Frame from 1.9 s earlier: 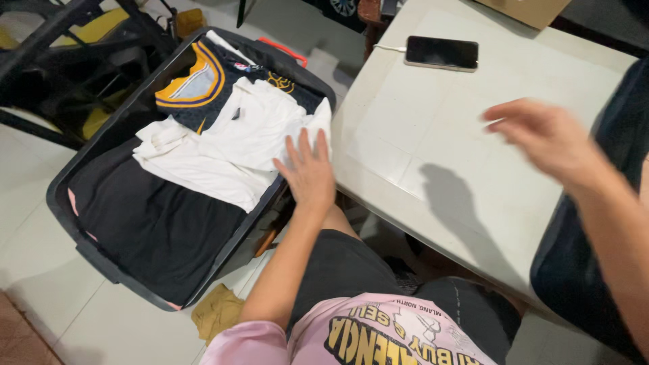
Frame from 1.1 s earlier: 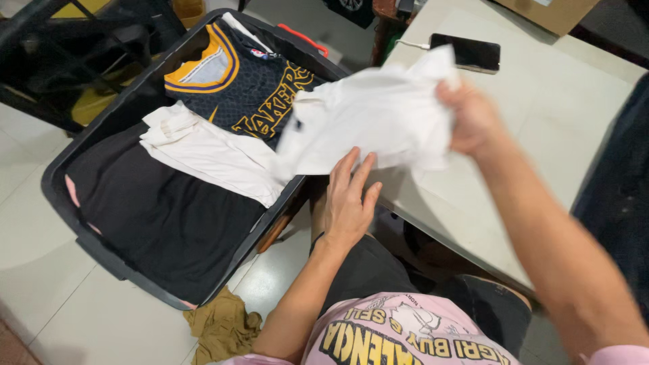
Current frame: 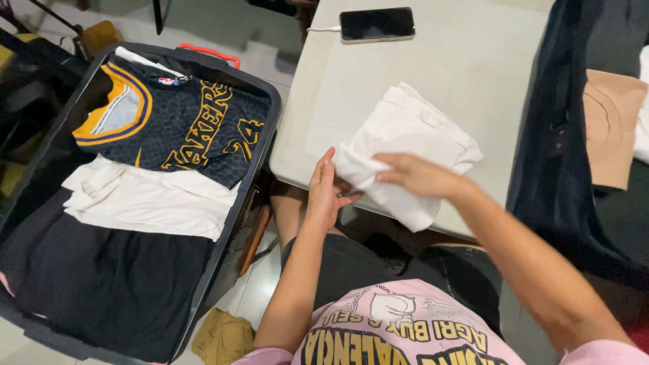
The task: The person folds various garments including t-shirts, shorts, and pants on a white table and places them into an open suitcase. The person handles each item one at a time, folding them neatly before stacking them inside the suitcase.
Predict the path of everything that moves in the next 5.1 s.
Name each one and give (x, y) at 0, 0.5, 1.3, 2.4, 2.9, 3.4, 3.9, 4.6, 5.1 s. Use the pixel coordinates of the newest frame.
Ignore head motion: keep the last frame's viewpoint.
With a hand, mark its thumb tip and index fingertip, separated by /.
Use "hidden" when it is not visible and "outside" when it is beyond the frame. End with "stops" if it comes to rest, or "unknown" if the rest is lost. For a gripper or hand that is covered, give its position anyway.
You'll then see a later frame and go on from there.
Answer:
white t-shirt with dark neck label: (411, 152) (413, 151) (418, 141) (415, 156) (416, 155) (428, 155) outside outside outside
left hand: (328, 159)/(334, 150) (361, 157)/(349, 148) (336, 152)/(329, 146) (395, 164)/(390, 168) (364, 136)/(360, 142) (348, 134)/(348, 138) (451, 161)/(449, 157) (460, 170)/(460, 165) (451, 172)/(452, 162)
right hand: (375, 177)/(370, 162) (403, 149)/(402, 125) (390, 207)/(395, 175) (399, 192)/(413, 160) (411, 190)/(411, 165) (432, 146)/(432, 134) outside outside outside

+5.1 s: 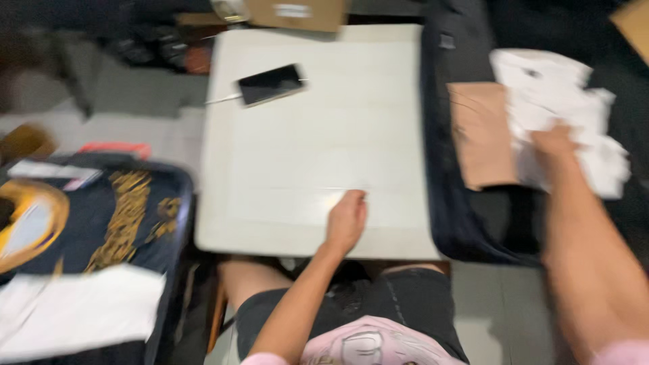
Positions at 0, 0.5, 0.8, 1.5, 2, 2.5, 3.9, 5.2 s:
white t-shirt with dark neck label: (578, 162) hidden hidden hidden hidden hidden hidden (561, 160)
black and gold Lakers jersey: (91, 221) (91, 221) (125, 218) (175, 236) (299, 121) (319, 148) (313, 204) (328, 189)
left hand: (364, 201)/(363, 191) (163, 231)/(156, 225) (166, 288)/(155, 260) (224, 283)/(221, 279) (228, 281)/(228, 268) (255, 252)/(274, 241) (242, 275)/(237, 266) (279, 249)/(260, 241)
right hand: (571, 108)/(607, 86) (324, 155)/(314, 115) (240, 239)/(220, 210) (226, 217)/(217, 227) (324, 57)/(321, 58) (290, 216)/(275, 202) (378, 182)/(385, 165) (320, 214)/(313, 194)

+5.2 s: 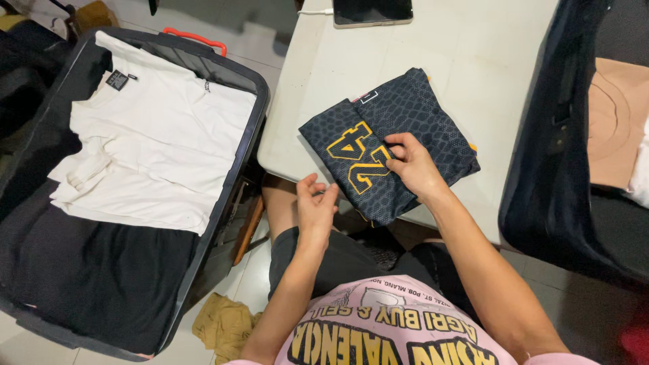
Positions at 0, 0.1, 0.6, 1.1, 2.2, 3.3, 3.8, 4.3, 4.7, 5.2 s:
black and gold Lakers jersey: (390, 144) (390, 143) (397, 137) (419, 127) (439, 143) outside outside outside outside hidden
left hand: (337, 184)/(318, 173) (348, 187)/(334, 180) (346, 163)/(356, 173) (384, 150)/(387, 156) (458, 179)/(457, 148) (487, 184)/(491, 169) (485, 181)/(490, 166) (486, 181)/(491, 170) (492, 188)/(494, 173) (244, 136)/(234, 114)
right hand: (386, 161)/(384, 140) (388, 164)/(393, 140) (352, 196)/(373, 154) (451, 128)/(470, 104) (451, 146)/(447, 139) outside outside outside outside (347, 139)/(338, 124)

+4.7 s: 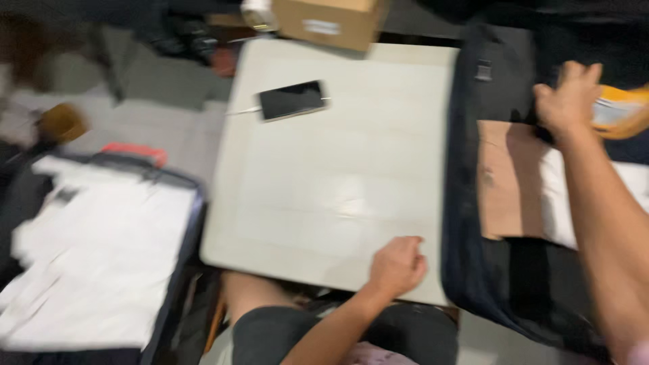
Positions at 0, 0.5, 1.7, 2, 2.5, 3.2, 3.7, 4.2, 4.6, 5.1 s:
black and gold Lakers jersey: (608, 106) hidden hidden hidden hidden (452, 165) stops
plain white folded garment: (76, 319) (76, 319) (76, 319) (64, 326) (134, 293) (282, 126) (315, 229) (322, 203) (318, 202) (311, 242)
left hand: (421, 257)/(420, 241) (171, 244)/(157, 225) (167, 280)/(146, 254) (124, 299)/(108, 294) (107, 281)/(41, 264) (208, 120)/(202, 101) (286, 318)/(288, 308) (301, 231)/(280, 210) (296, 228)/(278, 212) (239, 247)/(246, 241)
right hand: (538, 91)/(567, 71) (267, 237)/(259, 220) (270, 257)/(266, 255) (270, 258)/(265, 256) (174, 300)/(164, 269) (355, 90)/(346, 77) (367, 287)/(357, 277) (354, 202)/(357, 188) (326, 257)/(321, 232) (330, 262)/(325, 253)

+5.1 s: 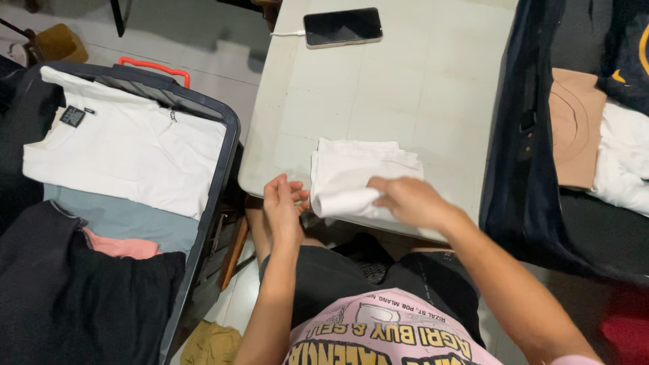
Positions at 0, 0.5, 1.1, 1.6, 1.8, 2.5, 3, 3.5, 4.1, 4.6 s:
plain white folded garment: (363, 180) (379, 172) (531, 120) outside outside outside hidden hidden hidden hidden
white sleeveless top with black label: (130, 147) (130, 147) (130, 147) (130, 147) (130, 147) (130, 147) (130, 147) (130, 147) (121, 154) (263, 157)
left hand: (283, 181)/(287, 177) (336, 191)/(327, 188) (396, 172)/(391, 162) (443, 203)/(441, 194) (429, 204)/(426, 197) (390, 190)/(386, 179) (216, 201)/(204, 175) (213, 210)/(200, 188) (162, 183)/(153, 173) (277, 244)/(256, 213)
right hand: (378, 204)/(371, 195) (366, 202)/(370, 169) (524, 123)/(517, 106) outside (645, 136)/(648, 140) (595, 90)/(635, 63) (405, 95)/(404, 70) (252, 196)/(246, 196) (235, 180)/(220, 192) (295, 138)/(284, 130)

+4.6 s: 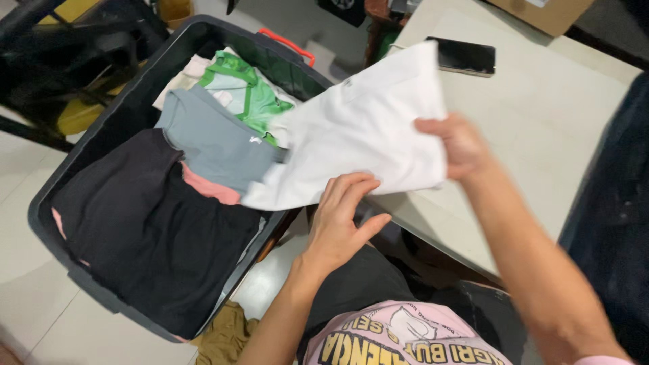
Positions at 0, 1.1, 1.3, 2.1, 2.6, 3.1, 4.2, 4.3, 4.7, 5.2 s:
white sleeveless top with black label: (360, 137) (487, 171) (481, 168) (462, 190) (457, 185) (460, 148) outside outside outside outside
left hand: (382, 216)/(373, 182) (415, 193)/(423, 172) (427, 169)/(418, 161) (380, 156)/(376, 152) (453, 189)/(442, 186) (459, 177)/(463, 173) outside outside outside outside
right hand: (417, 124)/(401, 115) (477, 209)/(460, 198) (487, 180)/(486, 172) (461, 207)/(463, 184) (490, 171)/(508, 160) (488, 178)/(503, 154) outside outside outside outside

